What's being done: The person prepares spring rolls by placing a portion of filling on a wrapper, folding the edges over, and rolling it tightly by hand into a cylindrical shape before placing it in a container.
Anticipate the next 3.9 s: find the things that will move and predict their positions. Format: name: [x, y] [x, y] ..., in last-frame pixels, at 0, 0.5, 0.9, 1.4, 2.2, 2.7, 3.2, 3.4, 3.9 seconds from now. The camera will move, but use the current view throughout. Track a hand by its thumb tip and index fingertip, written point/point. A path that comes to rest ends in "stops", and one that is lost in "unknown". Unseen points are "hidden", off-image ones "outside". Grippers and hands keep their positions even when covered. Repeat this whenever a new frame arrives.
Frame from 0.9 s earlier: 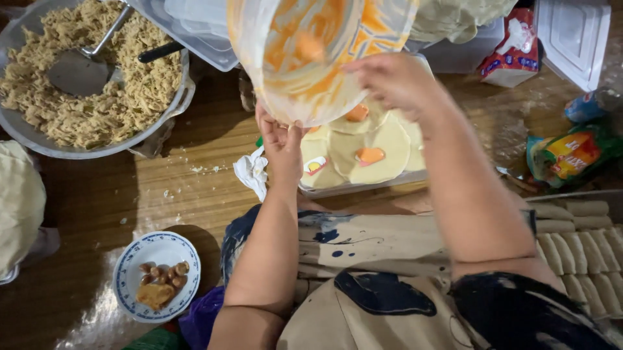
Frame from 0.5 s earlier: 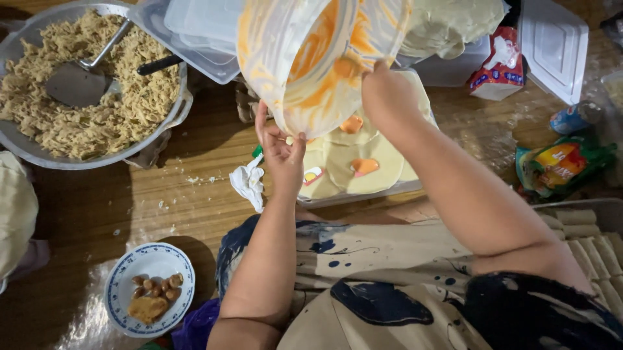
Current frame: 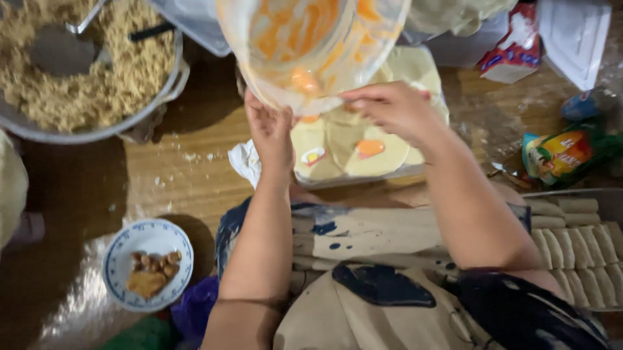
translucent plastic tub of orange sauce: [310, 37] [259, 55] [286, 32] [335, 26] [363, 34] [361, 42] [361, 49] [352, 47] [354, 52]
sauce-coated spoon: [321, 88] [345, 123] outside outside outside [353, 55] [363, 54] [367, 54] hidden
left hand: [288, 108]/[268, 97] [263, 110]/[251, 117] [281, 111]/[269, 118] [278, 116]/[268, 108] [297, 119]/[284, 109] stops
right hand: [359, 106]/[344, 95] [375, 141]/[361, 129] [378, 29]/outside outside/[350, 19] outside/[355, 23] [360, 53]/[365, 57] [400, 12]/[397, 16] [373, 49]/[388, 59] [399, 17]/[405, 18]

